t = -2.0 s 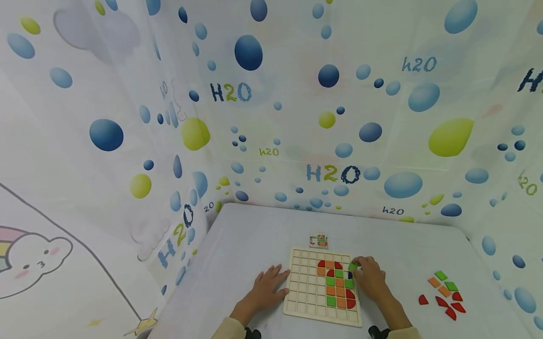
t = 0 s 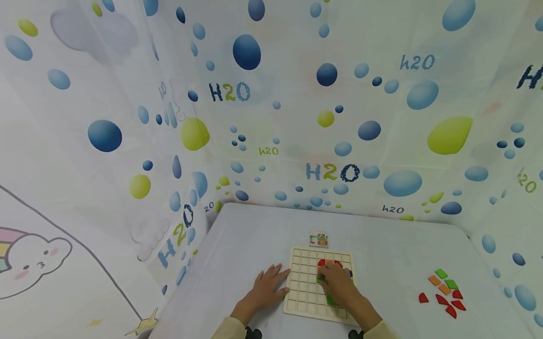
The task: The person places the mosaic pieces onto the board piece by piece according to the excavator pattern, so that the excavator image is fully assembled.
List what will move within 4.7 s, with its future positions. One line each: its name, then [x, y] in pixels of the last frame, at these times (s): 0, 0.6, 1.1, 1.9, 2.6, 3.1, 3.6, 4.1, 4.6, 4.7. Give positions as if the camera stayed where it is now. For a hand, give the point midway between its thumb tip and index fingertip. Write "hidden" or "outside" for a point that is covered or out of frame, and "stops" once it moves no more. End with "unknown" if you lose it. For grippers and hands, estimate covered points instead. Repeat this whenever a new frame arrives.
red quarter-circle tile: [423, 299] [423, 299] [423, 299] [420, 297] [403, 297] [395, 292] [389, 286] [376, 284] [351, 274] [343, 275]
right hand: [312, 282] [315, 281] [358, 277] [411, 299] [396, 299] [390, 294] [382, 290] [369, 286] [342, 277] [335, 278]

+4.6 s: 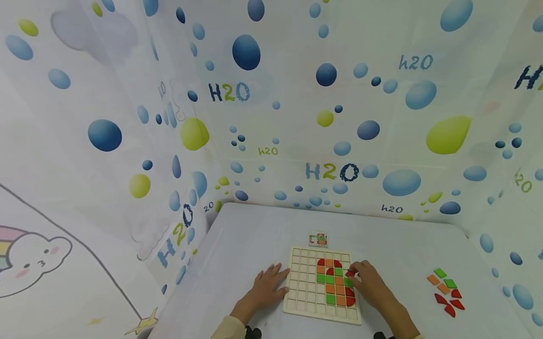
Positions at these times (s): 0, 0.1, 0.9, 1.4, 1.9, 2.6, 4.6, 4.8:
red quarter-circle tile: [350, 273] [343, 274] [321, 286] stops
right hand: [342, 276] [334, 277] [313, 289] [313, 289] [313, 291] [330, 286] unknown

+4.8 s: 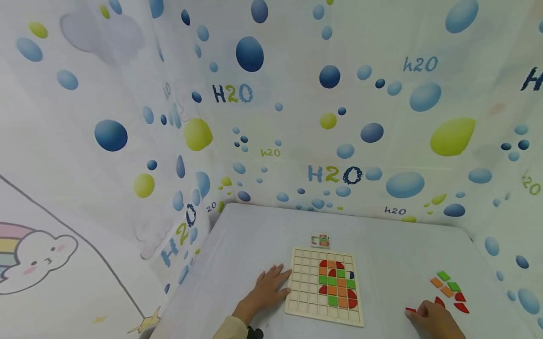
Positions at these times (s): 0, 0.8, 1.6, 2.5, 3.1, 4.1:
red quarter-circle tile: hidden [405, 307] [343, 290] [322, 297] stops

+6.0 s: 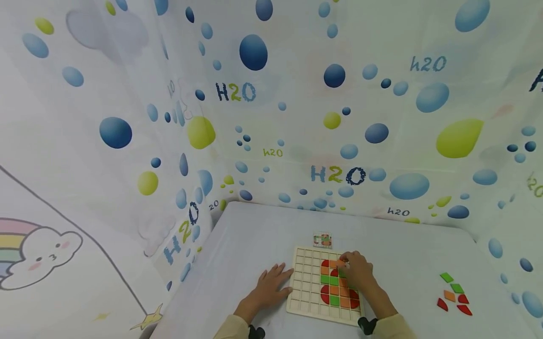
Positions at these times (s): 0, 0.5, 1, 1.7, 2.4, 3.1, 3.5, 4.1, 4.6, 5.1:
orange square tile: [341, 263] [318, 266] [316, 270] stops
green square tile: [446, 277] [446, 277] [446, 277] [446, 277] [446, 277] [434, 275] [427, 274] [399, 266] [357, 259] [317, 263]
right hand: [333, 263] [309, 266] [307, 270] [308, 271] [399, 263] [433, 279] [425, 277] [396, 267] [350, 260] [309, 263]

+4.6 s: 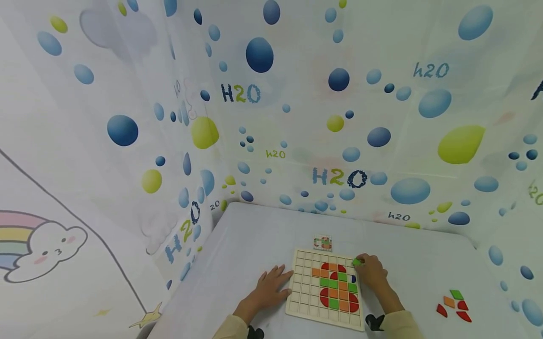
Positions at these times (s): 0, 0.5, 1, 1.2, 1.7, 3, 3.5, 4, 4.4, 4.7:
green square tile: [357, 262] [318, 265] [308, 270] stops
red quarter-circle tile: [441, 311] [441, 311] [441, 311] [441, 311] [441, 311] [441, 311] [435, 307] [429, 304] [425, 301] [407, 290]
right hand: [351, 263] [310, 265] [301, 269] [299, 270] [299, 272] [397, 280] unknown

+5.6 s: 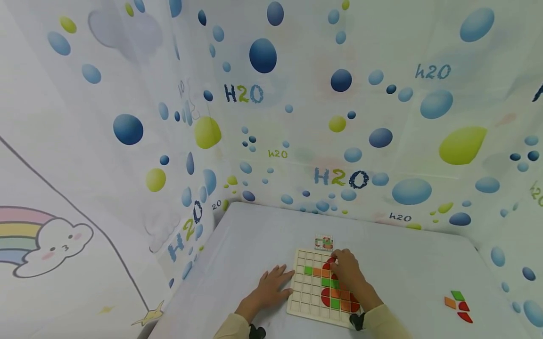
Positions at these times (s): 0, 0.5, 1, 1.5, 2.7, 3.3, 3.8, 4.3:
red quarter-circle tile: [331, 260] [302, 266] stops
orange square tile: [451, 302] [451, 302] [451, 302] [451, 302] hidden [439, 299] [416, 292] [397, 290]
right hand: [325, 261] [295, 266] [293, 270] [294, 271] [454, 303] [434, 303] [405, 291] [388, 290]

